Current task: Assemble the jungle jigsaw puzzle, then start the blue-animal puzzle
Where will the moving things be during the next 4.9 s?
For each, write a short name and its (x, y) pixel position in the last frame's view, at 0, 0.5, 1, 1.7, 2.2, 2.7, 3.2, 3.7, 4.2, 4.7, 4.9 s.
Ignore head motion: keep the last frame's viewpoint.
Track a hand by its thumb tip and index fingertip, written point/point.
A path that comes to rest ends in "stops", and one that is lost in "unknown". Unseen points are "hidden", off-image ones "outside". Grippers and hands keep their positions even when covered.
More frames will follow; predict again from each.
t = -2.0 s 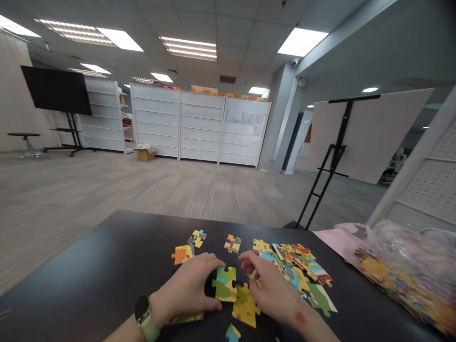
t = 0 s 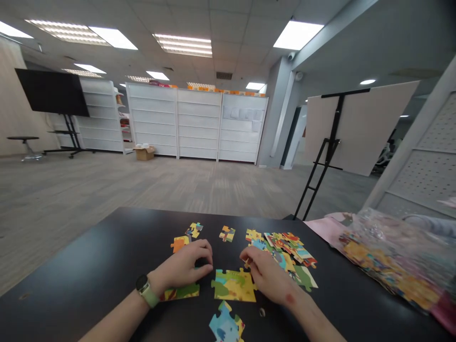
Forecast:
green and cream puzzle piece: (305, 277) (305, 277) (305, 277) (305, 277) (305, 281) (322, 323) (312, 325) (312, 313) stops
bunch of orange and green puzzle pieces: (291, 248) (291, 248) (291, 248) (291, 248) (291, 248) (291, 248) (291, 248) (293, 247) (299, 255) (320, 269) (321, 269)
left hand: (212, 267)/(213, 271) (183, 226)/(183, 232) (183, 248)/(189, 235) (193, 240)/(196, 237) (193, 242)/(198, 239) (195, 245)/(201, 243) (197, 249)/(203, 247) stops
right hand: (255, 267)/(242, 266) (247, 263)/(242, 266) (273, 239)/(269, 239) (295, 233)/(285, 226) (288, 246)/(282, 243) outside/(315, 325) outside/(314, 332) (288, 244)/(283, 241) (299, 259)/(289, 246) (329, 252)/(317, 244) (329, 260)/(318, 256)

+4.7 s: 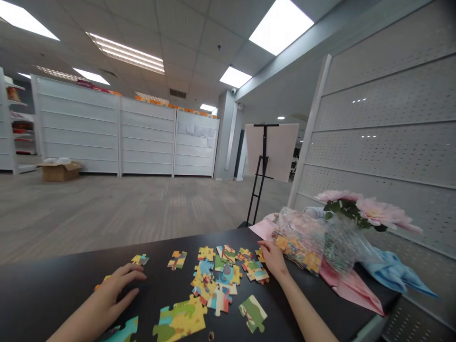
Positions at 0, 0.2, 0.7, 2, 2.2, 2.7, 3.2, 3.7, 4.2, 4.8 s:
teal crocodile puzzle section: (122, 332) (122, 332) (122, 332) (122, 332) (122, 332) outside outside stops
gray, teal and yellow puzzle piece: hidden hidden (255, 253) (229, 261) (233, 254) (232, 256) (159, 307) (147, 303) (148, 308) (148, 309)
left hand: (138, 287)/(145, 280) (138, 288)/(145, 280) (140, 291)/(148, 286) (136, 292)/(148, 285) (128, 284)/(139, 276) outside/(113, 334) (146, 302)/(147, 297) (141, 301)/(155, 283) (136, 283)/(141, 281) (90, 295)/(111, 275)
right hand: (263, 248)/(256, 244) (264, 255)/(256, 254) (259, 243)/(256, 243) (232, 263)/(232, 255) (239, 251)/(236, 247) (238, 251)/(239, 244) (166, 283)/(161, 279) (164, 301)/(157, 285) (165, 304)/(158, 299) (178, 282)/(167, 283)

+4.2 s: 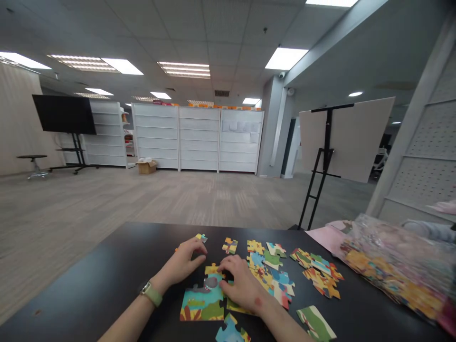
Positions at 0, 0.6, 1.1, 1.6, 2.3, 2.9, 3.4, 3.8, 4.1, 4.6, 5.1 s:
yellow, blue and gray puzzle piece: (201, 238) (201, 238) (196, 254) (195, 258) (214, 259) (230, 268) (235, 269) (236, 271) (235, 276) (236, 271) (235, 275)
orange and yellow puzzle piece: (180, 250) (178, 250) (167, 244) stops
left hand: (202, 256)/(205, 256) (173, 255)/(183, 246) (196, 260)/(198, 258) (191, 269)/(197, 246) (217, 267)/(218, 259) (221, 292)/(218, 292) (213, 286)/(218, 282) (220, 301)/(230, 297) (221, 304)/(230, 301) (222, 306)/(230, 302) (223, 309)/(231, 310)
right hand: (224, 281)/(218, 274) (234, 267)/(225, 264) (234, 267)/(224, 265) (234, 266)/(225, 264) (221, 268)/(218, 263) (225, 256)/(229, 253) (230, 255)/(232, 255) (235, 258)/(234, 257) (234, 268)/(232, 267) (235, 281)/(233, 268) (233, 286)/(232, 270)

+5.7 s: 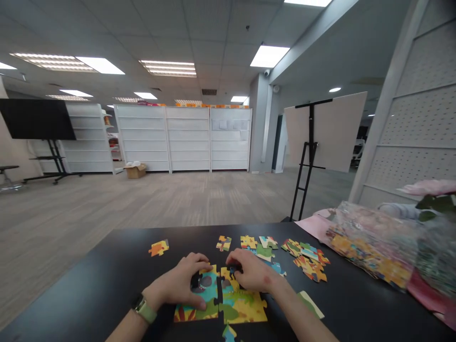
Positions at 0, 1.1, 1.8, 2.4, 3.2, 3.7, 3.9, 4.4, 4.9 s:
green and light-blue puzzle piece: (232, 307) (228, 306) (227, 309) (227, 306) (226, 302) (227, 298) (225, 294) (222, 292) (217, 290)
yellow and lime puzzle piece: (254, 306) (248, 308) (248, 311) (247, 307) (246, 303) (241, 297) (236, 294) (233, 291) (227, 289)
teal crocodile puzzle section: (197, 305) (195, 307) (194, 307) (194, 307) (194, 306) (192, 297) stops
gray, teal and yellow puzzle piece: (207, 279) (205, 280) (205, 281) (205, 280) (204, 279) (199, 271) stops
yellow, blue and gray puzzle piece: (229, 277) (226, 276) (227, 277) (225, 277) (220, 275) (215, 263) stops
left hand: (204, 314)/(214, 272) (203, 310)/(212, 276) (202, 309)/(212, 277) (202, 310)/(213, 277) (204, 308)/(219, 270) (202, 293)/(214, 265) stops
right hand: (238, 273)/(228, 267) (228, 302)/(221, 271) (227, 303)/(223, 273) (223, 300)/(219, 272) (225, 283)/(216, 279) (237, 313)/(228, 280) (233, 314)/(224, 287) (232, 304)/(219, 291) (229, 300)/(214, 291)

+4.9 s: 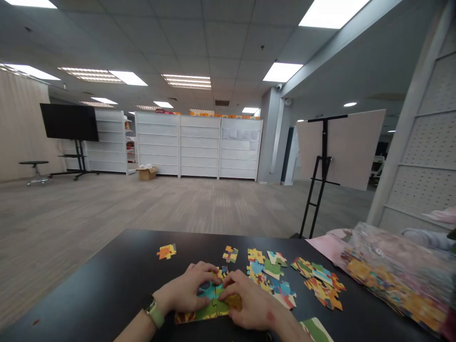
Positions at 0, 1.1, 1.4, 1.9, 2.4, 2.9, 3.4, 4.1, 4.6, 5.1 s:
green and light-blue puzzle piece: (224, 302) (225, 307) (225, 314) (225, 314) (225, 314) (225, 314) (225, 314) (206, 309) (189, 296) (188, 297)
yellow and lime puzzle piece: (237, 301) (245, 309) (245, 320) (245, 320) (245, 320) (245, 320) (245, 320) (226, 312) (206, 294) (207, 295)
teal crocodile puzzle section: (196, 307) (196, 310) (196, 311) (196, 311) (196, 311) (196, 311) (196, 311) (179, 309) (162, 302) (160, 300)
gray, teal and yellow puzzle piece: (205, 283) (207, 285) (208, 285) (208, 285) (208, 285) (208, 285) hidden hidden hidden (178, 274)
yellow, blue and gray puzzle piece: (222, 274) (223, 279) (222, 283) (222, 283) (222, 283) (222, 283) (217, 283) (211, 283) (193, 274) (193, 273)
orange and yellow puzzle piece: (167, 252) (167, 252) (167, 252) (168, 251) (184, 268) (208, 263) (220, 288) (235, 262) (232, 275) (257, 327)
left hand: (205, 306)/(222, 286) (205, 313)/(221, 283) (209, 314)/(220, 275) (170, 255)/(173, 239) (191, 255)/(190, 255) (205, 264)/(199, 260) (219, 275)/(219, 271) (202, 319)/(213, 279) (183, 301)/(197, 266) (175, 275)/(180, 263)
right hand: (235, 315)/(220, 304) (235, 287)/(226, 277) (227, 306)/(218, 288) (228, 302)/(224, 295) (230, 300)/(224, 294) (226, 290)/(221, 278) (226, 277)/(222, 255) (244, 264)/(239, 248) (241, 273)/(237, 268) (250, 269)/(246, 273)

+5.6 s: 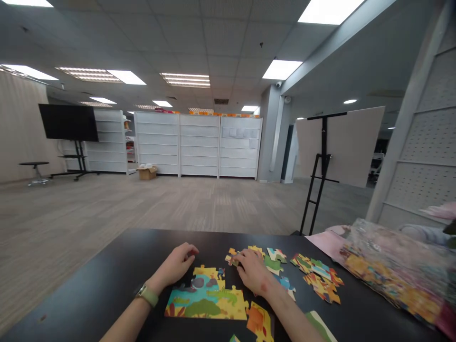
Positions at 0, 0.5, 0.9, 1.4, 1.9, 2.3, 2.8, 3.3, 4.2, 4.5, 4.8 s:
yellow, purple and orange puzzle piece: (232, 257) (232, 267) (232, 266) (222, 263) (186, 260) (184, 263) stops
left hand: (194, 257)/(199, 256) (206, 274)/(214, 273) (205, 265)/(211, 265) (213, 260)/(212, 254) (189, 255)/(189, 250) (186, 257)/(183, 257) (187, 267)/(189, 260) stops
right hand: (240, 268)/(232, 262) (244, 270)/(236, 261) (244, 273)/(233, 255) (229, 265)/(229, 258) (233, 262)/(230, 259) (232, 268)/(228, 266) (231, 269)/(227, 270) (226, 289)/(218, 283) (224, 291)/(216, 285) (224, 292)/(216, 286) (224, 289)/(217, 282)

